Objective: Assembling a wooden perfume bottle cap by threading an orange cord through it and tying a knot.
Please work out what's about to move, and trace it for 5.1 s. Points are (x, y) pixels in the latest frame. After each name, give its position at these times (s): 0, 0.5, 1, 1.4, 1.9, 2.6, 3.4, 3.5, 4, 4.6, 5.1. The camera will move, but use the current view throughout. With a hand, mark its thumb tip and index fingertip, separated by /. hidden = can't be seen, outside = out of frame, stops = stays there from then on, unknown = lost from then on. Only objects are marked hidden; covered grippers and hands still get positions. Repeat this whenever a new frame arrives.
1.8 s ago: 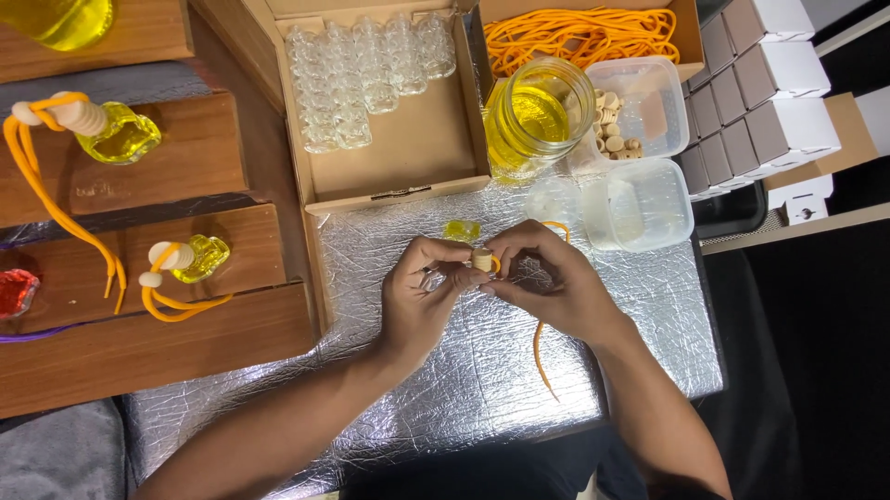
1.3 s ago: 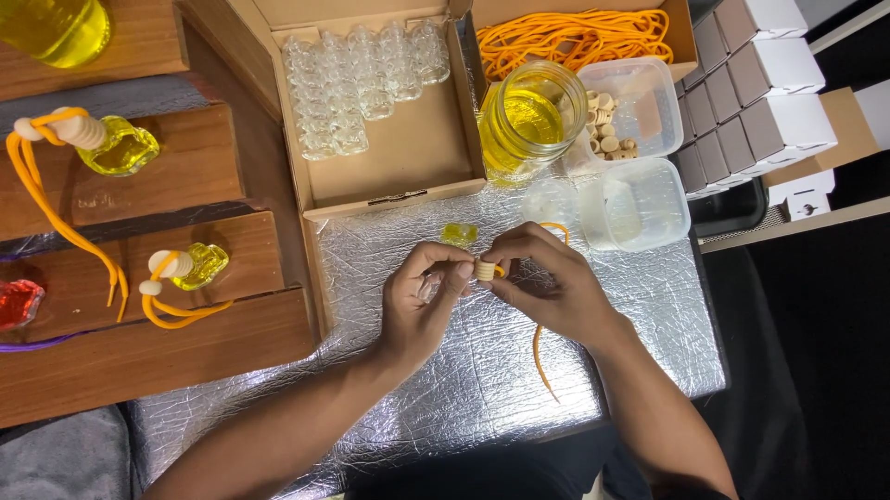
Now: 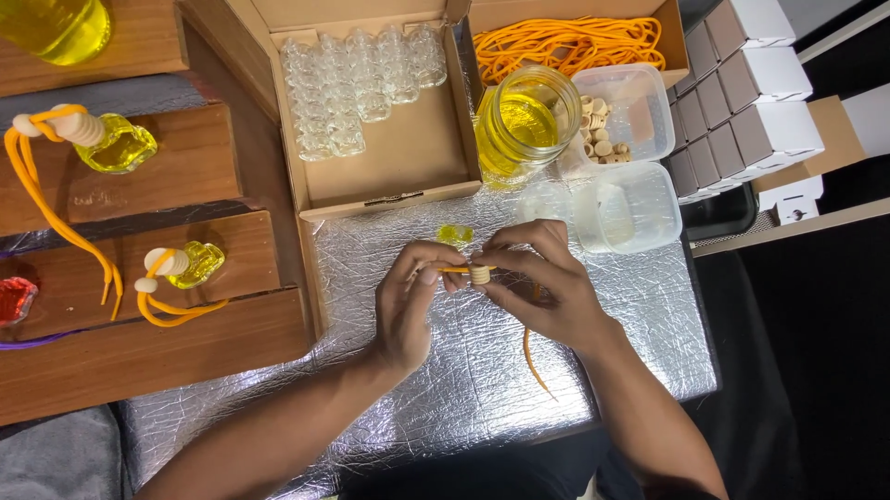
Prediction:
small wooden bottle cap: (480, 275) (487, 265) (510, 248) (518, 242) (489, 261) (494, 256) (481, 262) (483, 264) (495, 271) (514, 239) (486, 262)
orange cord: (535, 292) (531, 321) (535, 253) (545, 248) (514, 259) (519, 258) (507, 259) (507, 260) (500, 306) (515, 284) (493, 298)
left hand: (431, 276)/(459, 262) (457, 277)/(469, 262) (472, 313)/(491, 244) (481, 328)/(499, 242) (468, 277)/(476, 259) (470, 291)/(473, 263) (463, 270)/(468, 266) (465, 273)/(472, 269) (472, 302)/(486, 302) (475, 385)/(473, 366) (464, 283)/(468, 262)
right hand: (480, 283)/(474, 260) (486, 268)/(483, 248) (510, 250)/(511, 231) (518, 244)/(519, 225) (486, 266)/(487, 242) (493, 262)/(492, 240) (480, 277)/(479, 247) (482, 275)/(481, 249) (495, 285)/(499, 262) (512, 246)/(517, 226) (485, 276)/(487, 250)

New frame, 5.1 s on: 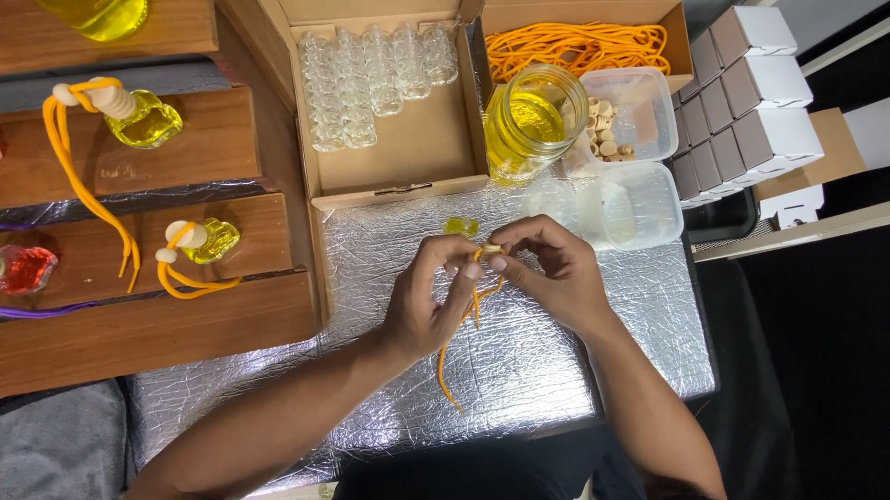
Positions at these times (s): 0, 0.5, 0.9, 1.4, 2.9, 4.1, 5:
small wooden bottle cap: (491, 250) (496, 247) (498, 243) (502, 243) (486, 269) (508, 241) (549, 214)
orange cord: (496, 285) (499, 284) (501, 279) (499, 277) (468, 288) (498, 274) (540, 259)
left hand: (469, 269)/(474, 249) (469, 265)/(485, 245) (467, 265)/(487, 243) (463, 270)/(490, 245) (469, 258)/(478, 259) (493, 271)/(521, 269) (514, 337)/(523, 357)
right hand: (490, 264)/(493, 238) (492, 257)/(498, 233) (493, 256)/(501, 234) (497, 255)/(506, 238) (484, 280)/(490, 270) (505, 246)/(503, 228) (549, 215)/(554, 201)

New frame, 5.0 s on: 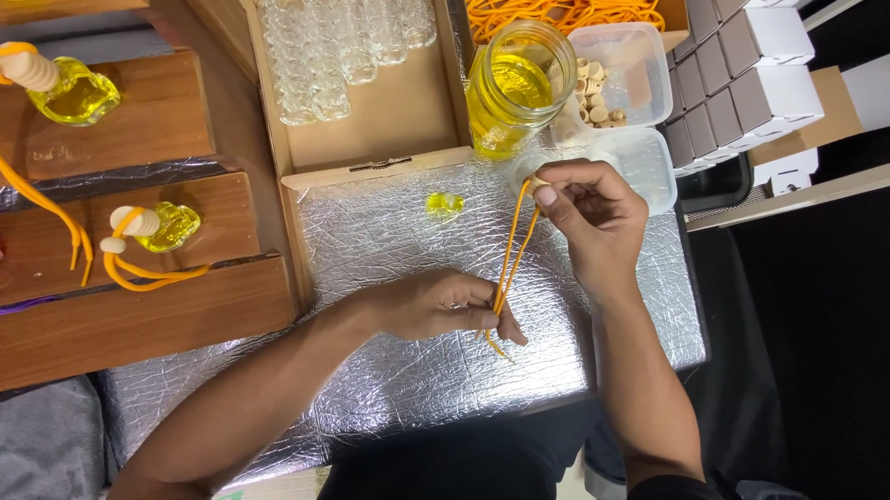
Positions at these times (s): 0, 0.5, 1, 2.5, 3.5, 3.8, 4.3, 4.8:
small wooden bottle cap: (537, 185) (487, 222) (478, 222) (472, 248) (507, 204) (508, 205) (534, 192) (529, 196)
orange cord: (528, 233) (482, 256) (477, 258) (476, 273) (505, 242) (511, 245) (529, 232) (530, 238)
left hand: (502, 316)/(512, 335) (455, 232)/(469, 208) (454, 234)/(465, 220) (446, 234)/(476, 226) (492, 281)/(501, 304) (501, 303)/(504, 321) (495, 353)/(497, 349) (496, 356)/(480, 357)
right hand: (537, 186)/(542, 170) (487, 226)/(486, 206) (476, 229)/(473, 210) (473, 252)/(475, 238) (506, 213)/(510, 196) (510, 209)/(514, 192) (539, 195)/(543, 178) (534, 197)/(537, 183)

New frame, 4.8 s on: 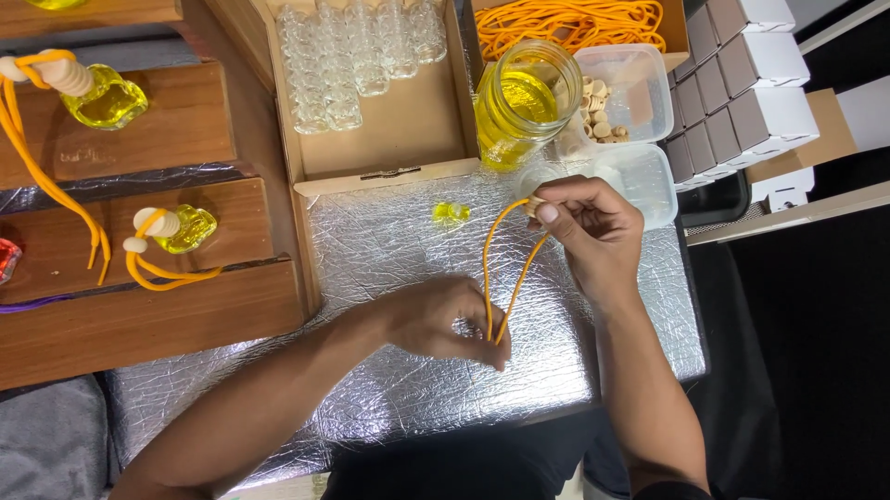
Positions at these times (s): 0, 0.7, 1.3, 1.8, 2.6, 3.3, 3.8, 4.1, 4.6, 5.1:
small wooden bottle cap: (535, 207) (492, 238) (489, 238) (492, 235) (493, 257) (496, 257) (521, 227) (530, 220) (536, 209) (528, 213)
orange cord: (537, 247) (495, 271) (490, 270) (492, 268) (490, 280) (482, 278) (520, 257) (528, 258) (532, 248) (530, 249)
left hand: (502, 362)/(485, 364) (460, 241)/(462, 233) (467, 245)/(483, 229) (467, 248)/(486, 229) (454, 243)/(464, 237) (485, 264)/(511, 273) (499, 306)/(500, 333) (503, 362)/(500, 376) (491, 378)/(484, 384) (502, 289)/(515, 288)
right hand: (541, 208)/(544, 194) (496, 247)/(496, 226) (491, 243)/(492, 225) (495, 241)/(497, 226) (491, 263)/(493, 251) (495, 264)/(493, 250) (528, 228)/(531, 217) (537, 219)/(540, 209) (542, 207)/(545, 197) (531, 213)/(534, 200)

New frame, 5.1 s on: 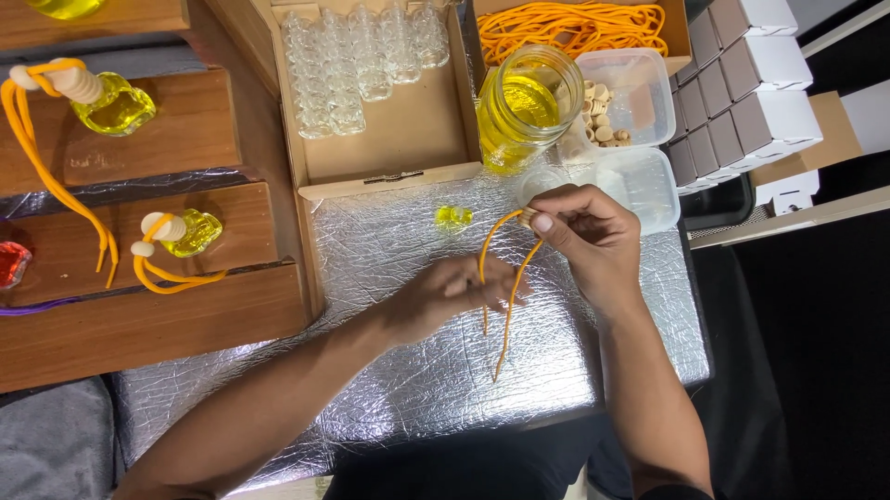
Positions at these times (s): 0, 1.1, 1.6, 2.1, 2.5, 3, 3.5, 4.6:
small wooden bottle cap: (530, 217) (495, 237) (489, 261) (485, 269) (497, 243) (516, 220) (522, 217) (487, 243)
orange cord: (531, 253) (504, 268) (474, 260) (495, 291) (488, 258) (518, 257) (524, 257) (482, 266)
left hand: (504, 293)/(517, 292) (470, 245)/(487, 232) (466, 238)/(504, 221) (480, 262)/(508, 233) (483, 262)/(500, 252) (503, 316)/(511, 321) (500, 374)/(502, 370) (473, 247)/(475, 234)
right hand: (533, 217)/(536, 204) (499, 239)/(496, 222) (494, 266)/(494, 251) (488, 273)/(487, 256) (499, 248)/(502, 235) (519, 221)/(523, 209) (522, 215)/(529, 200) (490, 244)/(489, 227)

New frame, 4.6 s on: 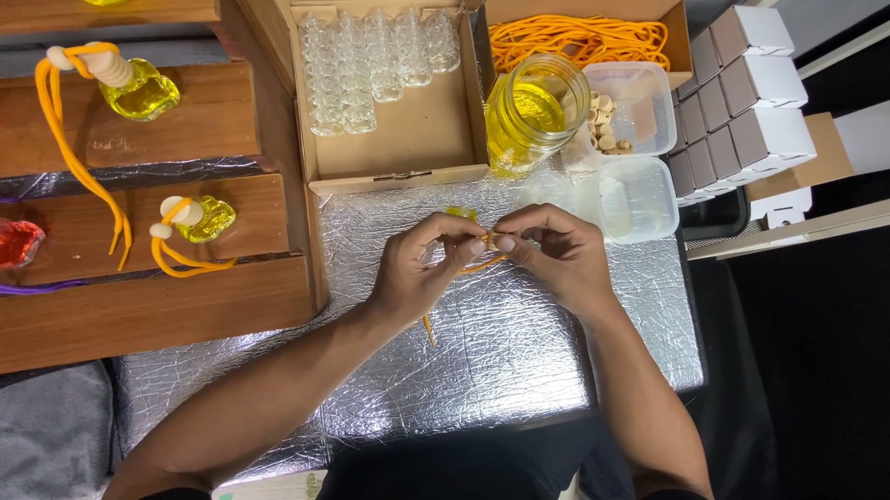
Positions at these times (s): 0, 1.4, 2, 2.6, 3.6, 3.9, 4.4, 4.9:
small wooden bottle cap: (492, 242) (495, 238) (489, 260) (519, 231) (535, 222) (531, 223) stops
orange cord: (487, 264) (489, 262) (476, 278) (520, 265) (531, 258) (528, 259) stops
left hand: (479, 245)/(481, 233) (475, 239)/(485, 228) (486, 258)/(495, 244) (511, 319)/(514, 322) (490, 383)/(496, 370) (488, 385)/(495, 370) (489, 391)/(492, 376) (489, 392)/(489, 377)
right hand: (495, 243)/(495, 226) (496, 241)/(497, 223) (491, 264)/(490, 250) (525, 230)/(529, 224) (542, 216)/(541, 204) (537, 219)/(537, 207) (532, 222)/(533, 211) (530, 222)/(531, 212)

